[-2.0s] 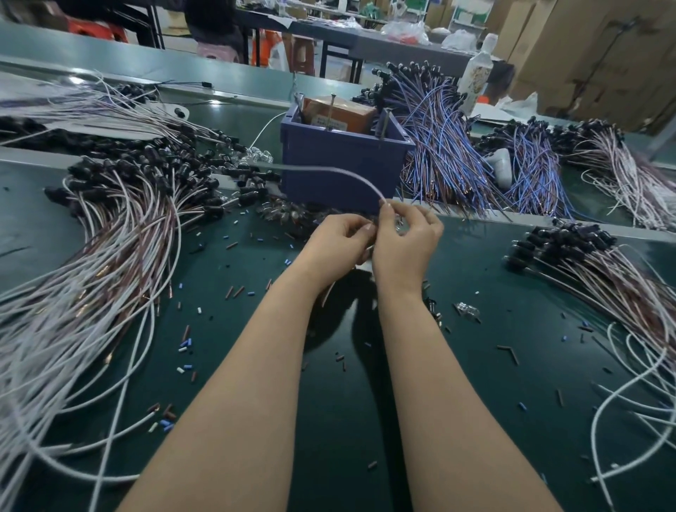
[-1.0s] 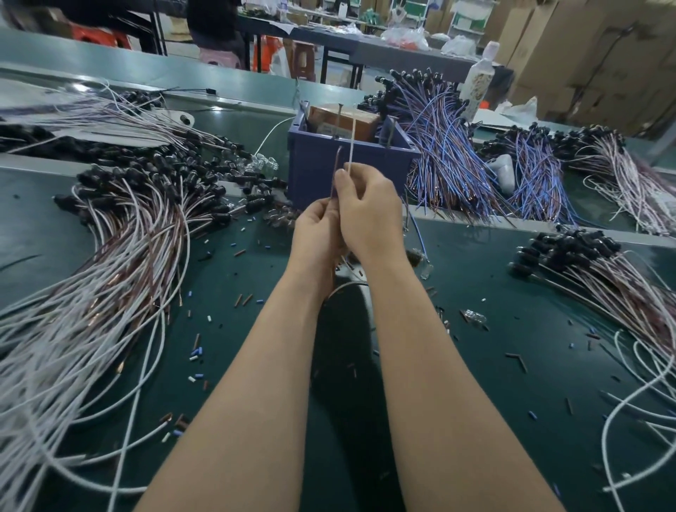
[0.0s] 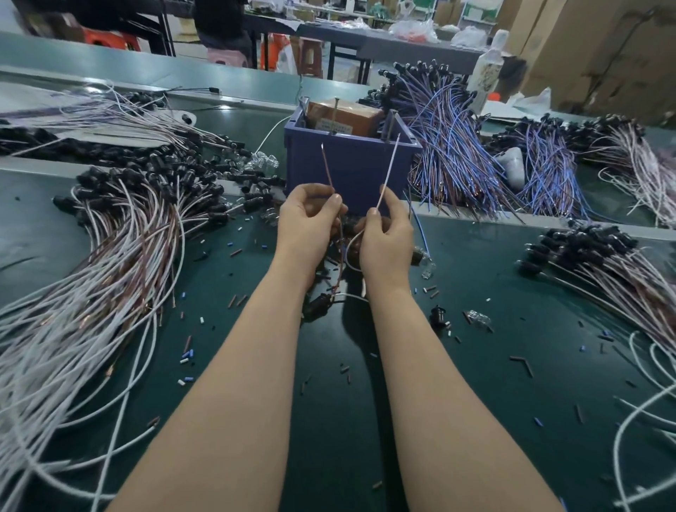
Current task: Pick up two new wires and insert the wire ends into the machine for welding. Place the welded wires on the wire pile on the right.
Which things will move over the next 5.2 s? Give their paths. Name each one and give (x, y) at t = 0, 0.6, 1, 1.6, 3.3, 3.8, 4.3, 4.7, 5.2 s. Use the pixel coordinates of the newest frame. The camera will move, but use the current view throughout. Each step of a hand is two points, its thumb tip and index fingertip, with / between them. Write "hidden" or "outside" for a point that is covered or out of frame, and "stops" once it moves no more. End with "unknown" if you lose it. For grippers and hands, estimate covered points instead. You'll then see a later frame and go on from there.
white and brown wire pair with black bulb socket: (346, 248) (346, 244) (343, 244) (345, 242) (411, 203) (537, 217) outside outside hidden
left hand: (335, 198)/(334, 192) (330, 186)/(328, 183) (325, 186)/(325, 176) (336, 192)/(340, 174) (398, 234)/(391, 246) (511, 205)/(519, 207) (661, 171)/(654, 175) (632, 268)/(636, 272) (509, 192)/(519, 187)
right hand: (375, 210)/(379, 185) (371, 211)/(374, 187) (370, 212)/(372, 187) (368, 213)/(376, 182) (443, 181)/(432, 186) (555, 172)/(461, 207) outside outside (553, 215)/(560, 211)

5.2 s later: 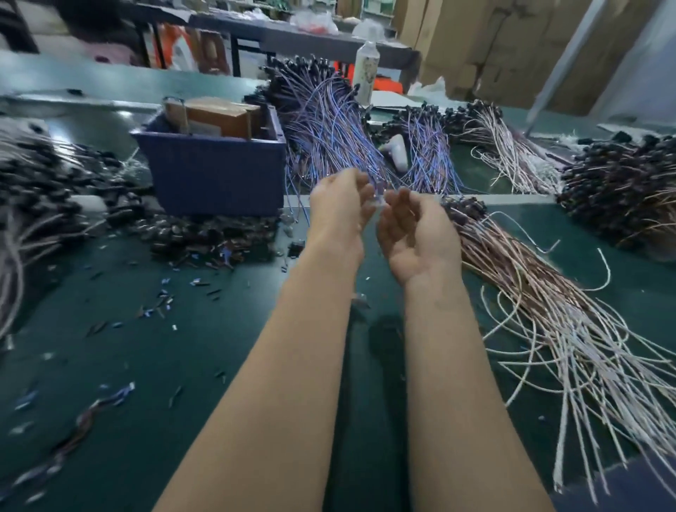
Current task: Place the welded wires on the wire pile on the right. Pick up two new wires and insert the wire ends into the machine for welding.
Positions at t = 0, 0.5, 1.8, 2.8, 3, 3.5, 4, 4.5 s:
white and brown wire pair with black bulb socket: hidden hidden hidden (191, 244) (217, 256) (256, 245) (230, 253) (254, 260)
left hand: (359, 179)/(364, 174) (84, 234)/(106, 228) (47, 210)/(60, 208) (170, 181)/(182, 207) (239, 221)/(231, 247) (192, 194)/(211, 207) (178, 195)/(202, 212) (235, 235)/(240, 263)
right hand: (399, 195)/(398, 192) (145, 233)/(131, 235) (157, 221)/(137, 226) (215, 228)/(229, 250) (205, 193)/(206, 231) (243, 206)/(218, 225) (233, 203)/(203, 214) (245, 201)/(217, 209)

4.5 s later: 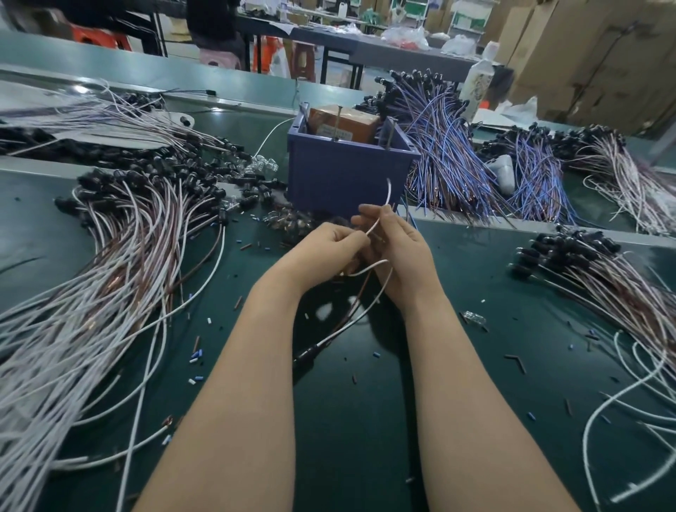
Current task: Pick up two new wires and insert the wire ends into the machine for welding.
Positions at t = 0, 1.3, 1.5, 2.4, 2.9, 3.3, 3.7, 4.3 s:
white and brown wire pair with black bulb socket: (380, 264) (364, 259) (364, 257) (362, 214) (366, 208) (363, 204) (365, 204) (370, 204)
left hand: (365, 238)/(366, 265) (376, 240)/(382, 248) (373, 238)/(382, 245) (354, 215)/(352, 222) (346, 218)/(348, 230) (326, 206)/(332, 218) (331, 217)/(343, 234) (308, 204)/(309, 184)
right hand: (380, 206)/(356, 211) (387, 194)/(363, 188) (385, 194)/(356, 191) (355, 217)/(350, 219) (373, 212)/(365, 213) (379, 212)/(384, 193) stops

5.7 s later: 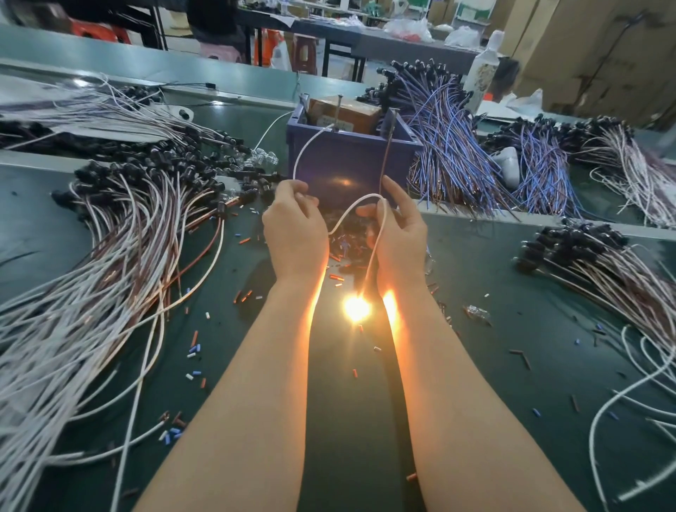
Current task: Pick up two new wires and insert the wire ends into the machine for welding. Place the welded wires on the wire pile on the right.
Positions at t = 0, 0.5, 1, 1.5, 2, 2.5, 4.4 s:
white and brown wire pair with black bulb socket: (372, 196) (375, 223) (380, 221) (404, 223) outside (661, 278) hidden
left hand: (294, 192)/(304, 186) (346, 202)/(356, 202) (350, 204)/(353, 210) (354, 169)/(365, 189) outside (610, 256)/(617, 223) (318, 197)/(325, 180)
right hand: (379, 200)/(381, 176) (384, 209)/(387, 200) (380, 216)/(377, 202) (454, 169)/(427, 198) outside outside/(675, 286) (321, 172)/(334, 163)

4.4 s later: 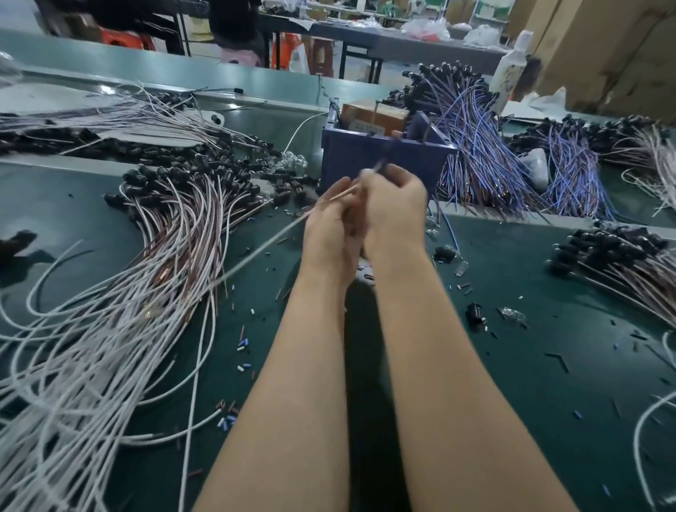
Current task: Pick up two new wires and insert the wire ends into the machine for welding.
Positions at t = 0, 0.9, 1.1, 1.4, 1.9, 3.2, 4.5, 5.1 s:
white and brown wire pair with black bulb socket: (322, 206) (403, 225) (397, 227) (388, 244) (366, 254) (398, 274) (378, 249) (400, 252)
left hand: (355, 199)/(361, 183) (411, 238)/(414, 252) (396, 213)/(409, 222) (393, 223)/(394, 238) (371, 197)/(382, 203) (351, 199)/(356, 195) (340, 182)/(339, 161) (379, 196)/(382, 173)
right hand: (360, 175)/(371, 167) (396, 209)/(385, 211) (395, 206)/(383, 203) (420, 198)/(410, 187) (369, 235)/(363, 247) (442, 202)/(426, 195) (424, 186)/(411, 185) (420, 198)/(424, 196)

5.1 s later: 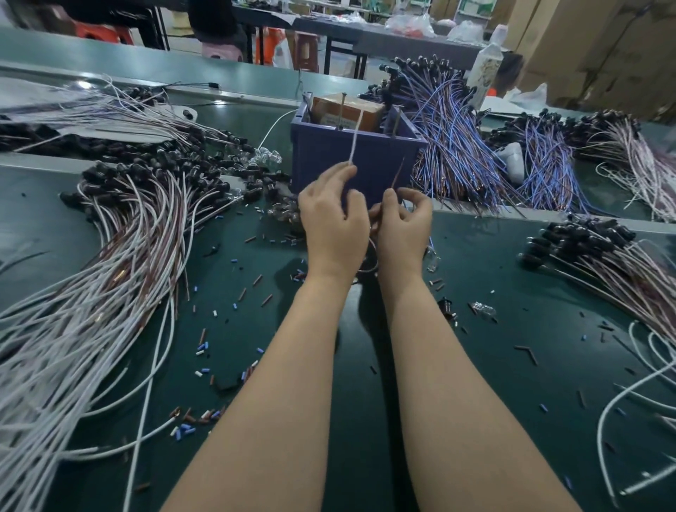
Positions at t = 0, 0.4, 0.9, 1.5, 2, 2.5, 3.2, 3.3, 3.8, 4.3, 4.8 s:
white and brown wire pair with black bulb socket: (372, 248) (349, 159) (344, 153) (350, 163) (343, 164) (338, 165) (344, 167) (346, 167) (382, 198) (359, 214) (433, 176)
left hand: (348, 191)/(351, 167) (366, 195)/(351, 165) (374, 188)/(344, 159) (372, 190)/(347, 169) (372, 191)/(341, 168) (364, 191)/(337, 167) (367, 193)/(345, 171) (367, 193)/(346, 171) (357, 190)/(369, 201) (336, 215)/(348, 223) (422, 165)/(436, 174)
right hand: (391, 193)/(395, 190) (396, 193)/(402, 188) (373, 197)/(385, 190) (382, 196)/(391, 181) (384, 198)/(404, 177) (389, 199)/(405, 177) (377, 201)/(391, 172) (378, 201)/(392, 173) (409, 203)/(387, 201) (366, 239)/(363, 237) (431, 174)/(430, 173)

